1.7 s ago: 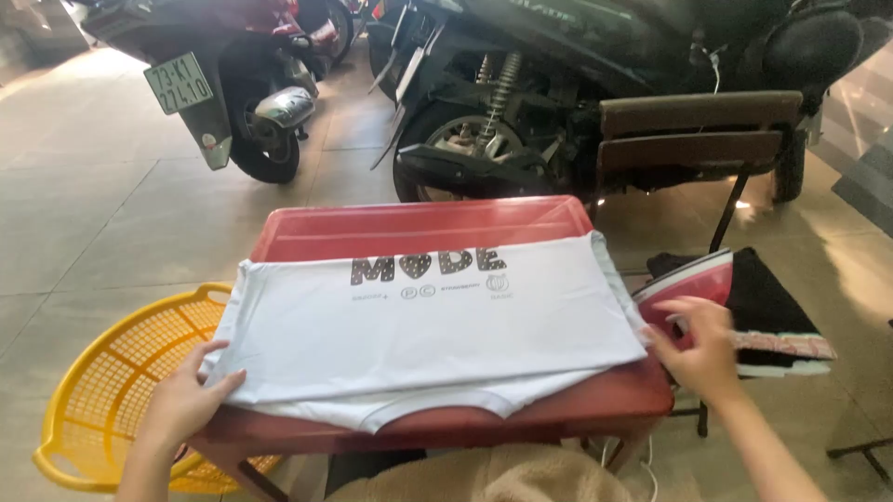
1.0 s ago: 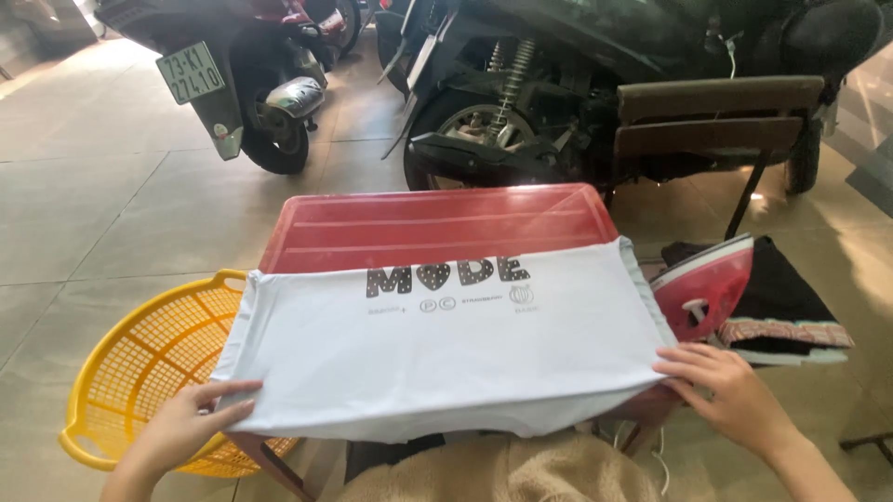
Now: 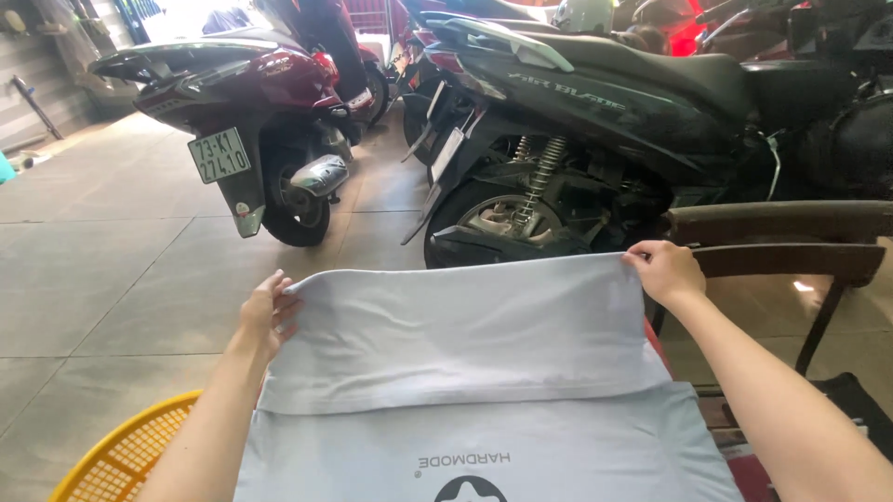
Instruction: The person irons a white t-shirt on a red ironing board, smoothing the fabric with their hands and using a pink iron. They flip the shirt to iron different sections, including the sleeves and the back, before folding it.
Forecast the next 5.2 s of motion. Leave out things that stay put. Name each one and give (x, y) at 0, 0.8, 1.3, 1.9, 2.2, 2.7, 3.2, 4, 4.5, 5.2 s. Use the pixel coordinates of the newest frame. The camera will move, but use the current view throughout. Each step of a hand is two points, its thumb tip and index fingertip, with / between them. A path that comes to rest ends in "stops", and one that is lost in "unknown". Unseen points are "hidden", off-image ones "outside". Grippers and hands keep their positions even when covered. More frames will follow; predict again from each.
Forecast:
white printed t-shirt: (472, 397) (468, 426) (476, 459) (471, 459) (471, 457) stops
pink and white iron: (751, 477) (751, 477) (751, 477) (751, 477) (751, 477) (794, 456) (798, 392) (610, 376) (611, 371) (616, 359)
left hand: (281, 271)/(291, 280) (336, 463)/(310, 414) (314, 477)/(303, 441) (368, 451)/(360, 408) (322, 434)/(291, 405) (461, 400)/(449, 361) (461, 405)/(437, 366) (464, 455)/(459, 411) (466, 447)/(459, 404) (463, 447)/(457, 405)
right hand: (627, 256)/(627, 255) (634, 433)/(643, 390) (680, 466)/(689, 441) (536, 475)/(528, 426) (627, 445)/(628, 411) (773, 497)/(803, 497) (812, 384)/(803, 408) (619, 349)/(581, 328) (610, 344)/(586, 331) (598, 310)/(636, 322)

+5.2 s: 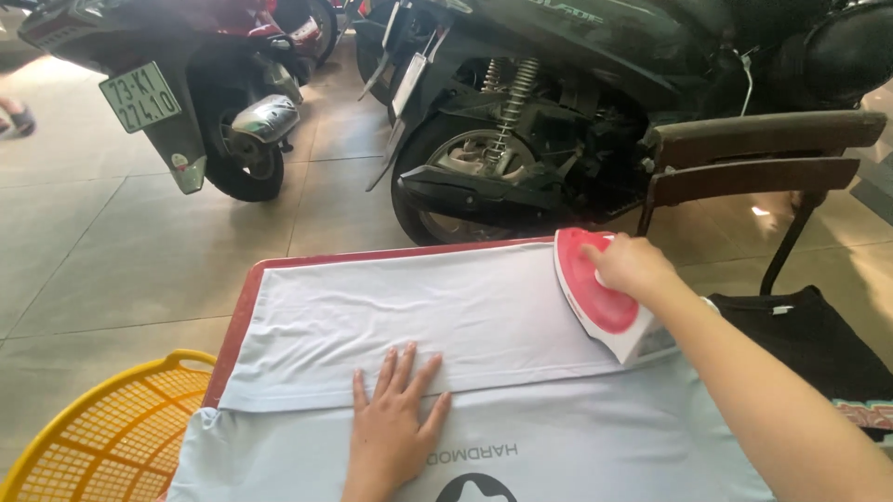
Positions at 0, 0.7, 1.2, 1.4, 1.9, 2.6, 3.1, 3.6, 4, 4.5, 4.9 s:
pink and white iron: (600, 293) (602, 299) (594, 311) (573, 344) (549, 331) (590, 262) (590, 285) (643, 262) (609, 273) (573, 274) (502, 321)
left hand: (450, 396)/(440, 354) (450, 396)/(440, 356) (448, 399)/(439, 358) (449, 397)/(440, 358) (447, 396)/(439, 358) (444, 396)/(435, 359) (448, 392)/(434, 353) (450, 394)/(435, 356) (447, 398)/(434, 360) (448, 399)/(436, 358) (363, 387)/(365, 356)
right hand: (583, 244)/(620, 253) (575, 254)/(611, 259) (563, 277)/(588, 272) (547, 329)/(549, 310) (521, 322)/(534, 303) (565, 218)/(595, 228) (558, 256)/(599, 264) (612, 219)/(657, 239) (581, 230)/(621, 241) (537, 236)/(582, 242) (462, 296)/(516, 298)

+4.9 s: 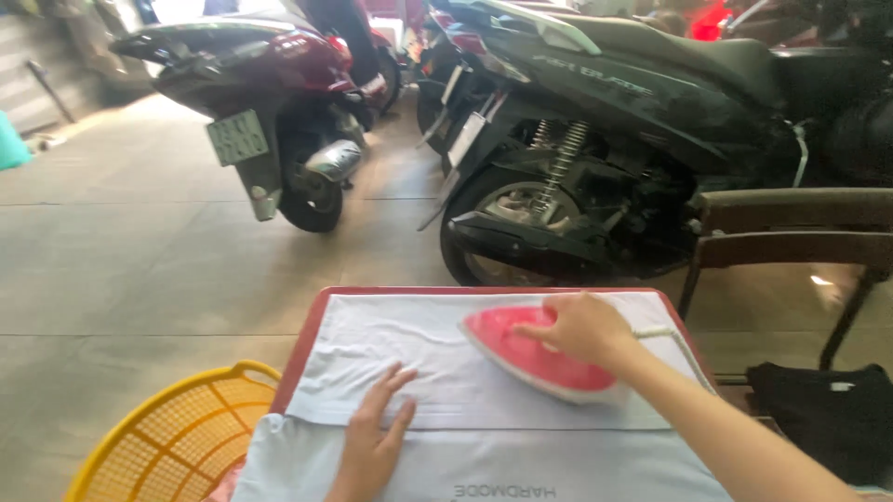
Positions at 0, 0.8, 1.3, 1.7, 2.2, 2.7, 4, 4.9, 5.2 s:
pink and white iron: (544, 354) (497, 378) (526, 333) (516, 329) (480, 315) (432, 386) (377, 368) (382, 322) (386, 316)
left hand: (412, 402)/(415, 374) (315, 411)/(307, 376) (318, 408)/(306, 376) (319, 405)/(307, 372) (313, 410)/(305, 375) (296, 400)/(285, 408) (283, 404)/(282, 414) stops
right hand: (508, 327)/(558, 335) (472, 370)/(512, 359) (514, 317)/(528, 311) (484, 318)/(523, 314) (440, 296)/(492, 292) (407, 385)/(453, 362) (345, 372)/(393, 346) (345, 318)/(392, 299) (347, 311)/(394, 293)

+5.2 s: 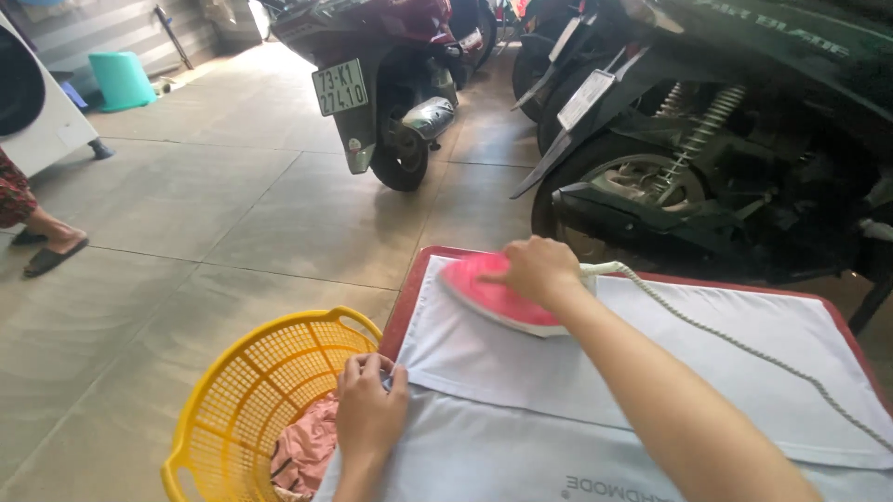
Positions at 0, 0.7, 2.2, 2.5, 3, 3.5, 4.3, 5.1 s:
white printed t-shirt: (572, 411) (572, 411) (572, 411) (650, 473) (615, 435) (614, 433) (562, 410) (562, 410)
pink and white iron: (505, 293) (519, 384) outside outside stops
left hand: (400, 369)/(394, 376) (392, 366)/(395, 372) (425, 376)/(407, 369) (439, 386)/(411, 367) (474, 334)/(447, 288) (632, 421)/(617, 367) outside (799, 449)/(799, 400)
right hand: (469, 281)/(515, 268) (490, 385)/(541, 359) outside outside (813, 441)/(829, 455) (806, 411)/(830, 433) outside/(833, 469) outside/(809, 472)

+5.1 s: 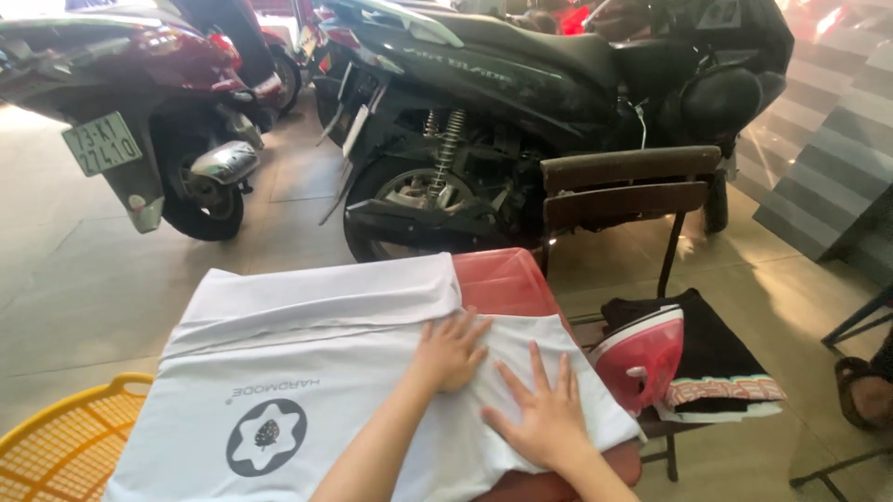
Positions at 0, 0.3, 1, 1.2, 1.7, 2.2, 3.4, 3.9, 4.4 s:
pink and white iron: (642, 358) (642, 358) (642, 358) (642, 358) (645, 356) (616, 350) (528, 394) (522, 396) (563, 390)
left hand: (486, 349)/(489, 318) (493, 356)/(482, 311) (518, 458)/(505, 384) (519, 481)/(506, 390) (463, 390)/(454, 353) (456, 398)/(436, 356) stops
right hand: (483, 414)/(498, 363) (512, 369)/(532, 349) (516, 400)/(511, 360) (531, 420)/(524, 367) (637, 385)/(673, 373) (601, 315)/(585, 280) (521, 356)/(505, 353) (497, 354)/(499, 349) (540, 345)/(541, 340)

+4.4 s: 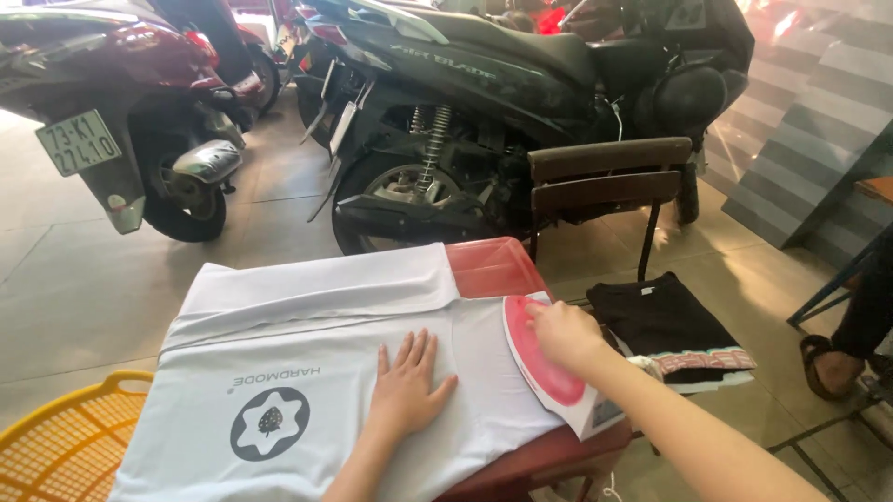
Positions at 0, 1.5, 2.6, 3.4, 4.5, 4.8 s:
white printed t-shirt: (346, 374) (346, 374) (346, 374) (346, 374) (346, 374) (367, 391)
pink and white iron: (555, 363) (590, 397) (552, 357) (623, 322) (634, 344) (634, 344)
left hand: (453, 377)/(432, 335) (455, 381)/(434, 344) (454, 378)/(433, 341) (452, 377)/(433, 337) (206, 399)/(212, 375) (148, 431)/(139, 436)
right hand: (533, 322)/(534, 317) (572, 354)/(566, 336) (536, 320)/(530, 306) (621, 338)/(625, 318) (516, 346)/(542, 360) (448, 379)/(471, 376)

